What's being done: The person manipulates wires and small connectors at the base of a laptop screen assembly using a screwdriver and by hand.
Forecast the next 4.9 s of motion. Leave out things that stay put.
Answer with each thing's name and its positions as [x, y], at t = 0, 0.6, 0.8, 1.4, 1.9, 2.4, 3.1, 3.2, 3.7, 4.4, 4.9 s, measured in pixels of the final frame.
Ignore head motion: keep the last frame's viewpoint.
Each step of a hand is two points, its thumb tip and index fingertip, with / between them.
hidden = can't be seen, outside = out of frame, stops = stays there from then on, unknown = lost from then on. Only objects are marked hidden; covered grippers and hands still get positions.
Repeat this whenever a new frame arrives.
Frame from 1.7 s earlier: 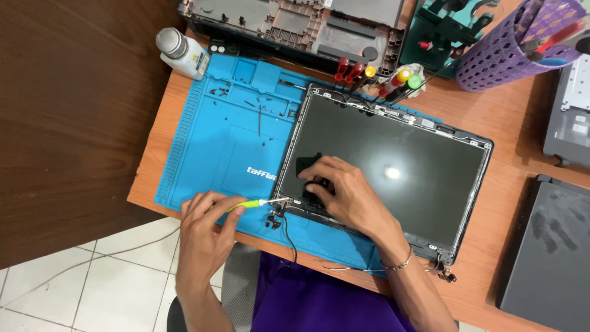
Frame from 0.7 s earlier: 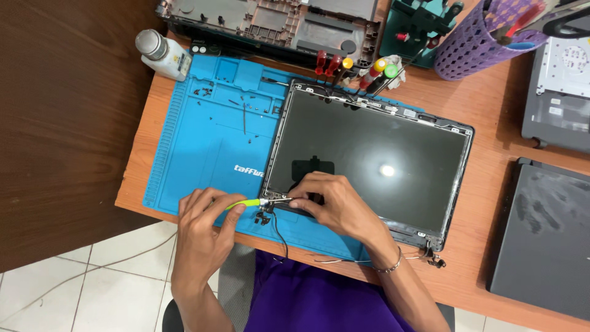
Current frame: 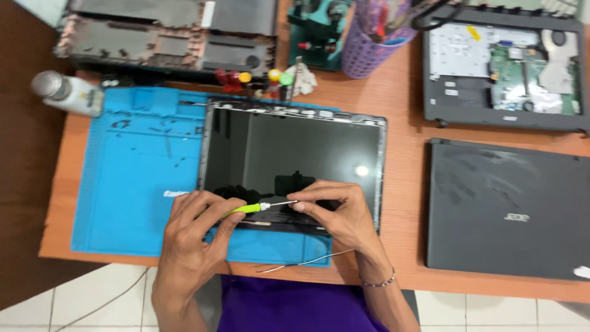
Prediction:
lime green screwdriver: [255, 207] [326, 162] [347, 142] [371, 122] [389, 103] [395, 106] hidden hidden hidden hidden hidden
left hand: [242, 212]/[239, 202] [317, 168]/[315, 156] [337, 145]/[333, 139] [364, 124]/[360, 118] [384, 105]/[377, 99] [394, 107]/[385, 103] [408, 117]/[412, 110] [403, 115]/[404, 109] [404, 117]/[400, 113] [405, 119]/[407, 113] [399, 113]/[401, 108]
right hand: [295, 206]/[291, 195] [390, 154]/[397, 126] [400, 132]/[398, 123] [391, 133]/[384, 137] [392, 134]/[382, 133] [390, 132]/[381, 134] [386, 139]/[378, 133] [387, 139]/[379, 131] [387, 142]/[378, 133] [387, 145]/[379, 137] [388, 139]/[378, 136]

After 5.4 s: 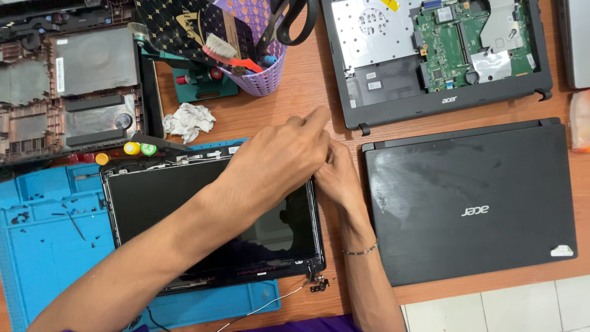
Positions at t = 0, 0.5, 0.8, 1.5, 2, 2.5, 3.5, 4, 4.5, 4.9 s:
lime green screwdriver: hidden hidden hidden hidden [269, 147] [247, 217] [267, 280] [271, 272] [270, 269] [270, 277]
left hand: [300, 148]/[299, 142] [288, 147]/[289, 137] [288, 148]/[294, 133] [275, 142]/[279, 135] [279, 158]/[268, 151] [244, 220]/[227, 218] [258, 285]/[249, 279] [260, 277]/[256, 268] [260, 279]/[256, 265] [259, 286]/[252, 278]
right hand: [305, 153]/[304, 151] [303, 154]/[299, 148] [306, 153]/[299, 148] [307, 146]/[301, 145] [310, 152]/[311, 132] [289, 212]/[287, 200] [312, 241]/[312, 230] [316, 237]/[315, 227] [314, 237]/[315, 226] [323, 243]/[326, 215]

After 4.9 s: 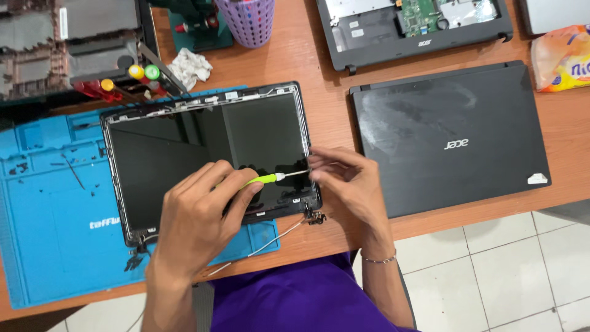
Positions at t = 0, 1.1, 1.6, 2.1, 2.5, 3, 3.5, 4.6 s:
lime green screwdriver: [267, 179] [309, 200] hidden hidden hidden [223, 209] [67, 242] [49, 240]
left hand: [257, 186]/[251, 179] [295, 218]/[309, 201] [291, 207]/[286, 207] [301, 206]/[295, 205] [296, 214]/[299, 201] [220, 217]/[214, 208] [62, 250]/[55, 243] [46, 248]/[44, 243]
right hand: [315, 174]/[316, 149] [315, 198]/[320, 162] [315, 198]/[320, 162] [317, 197]/[318, 163] [315, 198]/[319, 164] [289, 201]/[288, 170] [157, 223]/[144, 199] [87, 192]/[69, 184]

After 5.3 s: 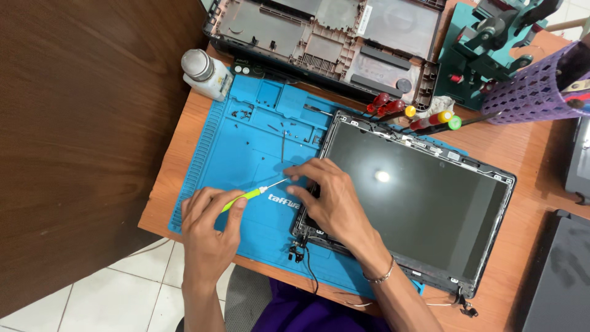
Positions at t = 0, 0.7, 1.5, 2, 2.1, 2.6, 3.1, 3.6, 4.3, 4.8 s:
lime green screwdriver: [252, 195] [282, 217] [391, 244] [469, 275] [487, 286] [485, 315] [485, 318] hidden hidden hidden
left hand: [245, 200]/[242, 195] [271, 221]/[267, 215] [379, 246]/[378, 236] [462, 280]/[457, 267] [480, 291]/[470, 280] [471, 322]/[474, 318] [471, 326]/[478, 320] [483, 331]/[487, 323] outside outside
right hand: [288, 191]/[286, 172] [321, 207]/[328, 200] [424, 250]/[429, 243] [475, 276]/[482, 268] [479, 281]/[490, 270] [485, 310]/[510, 280] [479, 318]/[509, 283] [480, 318]/[510, 284] [484, 321]/[510, 287] [486, 322]/[510, 287]

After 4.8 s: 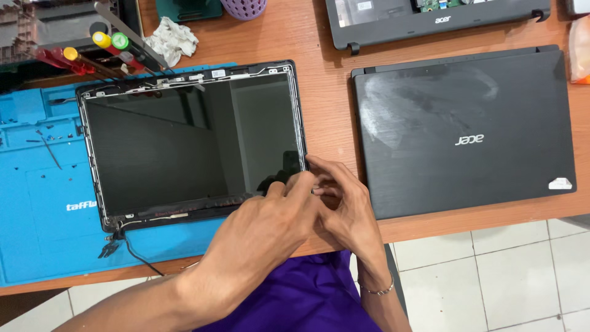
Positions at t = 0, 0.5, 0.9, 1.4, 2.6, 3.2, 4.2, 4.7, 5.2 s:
lime green screwdriver: hidden hidden hidden hidden [257, 167] [236, 127] [232, 95] [236, 95] [229, 96]
left hand: [291, 211]/[285, 205] [292, 197]/[280, 199] [295, 213]/[289, 211] [272, 203]/[270, 200] [236, 184]/[243, 166] [210, 146]/[221, 122] [227, 111]/[215, 106] [220, 111]/[219, 103] [222, 113]/[231, 92]
right hand: [309, 200]/[306, 156] [311, 201]/[308, 157] [312, 200]/[308, 155] [306, 198]/[306, 156] [286, 175]/[287, 159] [267, 139]/[272, 131] [269, 116]/[274, 107] stops

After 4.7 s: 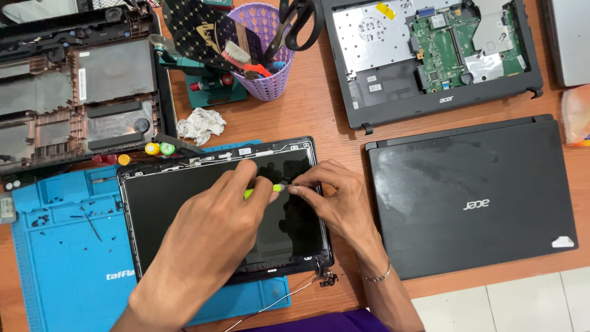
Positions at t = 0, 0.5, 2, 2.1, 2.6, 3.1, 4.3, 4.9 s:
lime green screwdriver: [268, 190] [262, 190] hidden hidden hidden hidden [285, 138] [283, 143]
left hand: [254, 205]/[255, 200] [256, 205]/[265, 188] [293, 147]/[296, 136] [297, 149]/[301, 136] [292, 142]/[290, 137] [291, 150]/[294, 136] [282, 152]/[281, 142] [281, 159]/[282, 144]
right hand: [294, 189]/[297, 182] [293, 188]/[297, 180] [305, 164]/[313, 139] [305, 162]/[314, 139] [315, 155]/[313, 139] [314, 160]/[314, 144] [300, 162]/[306, 147] [298, 166]/[301, 156]

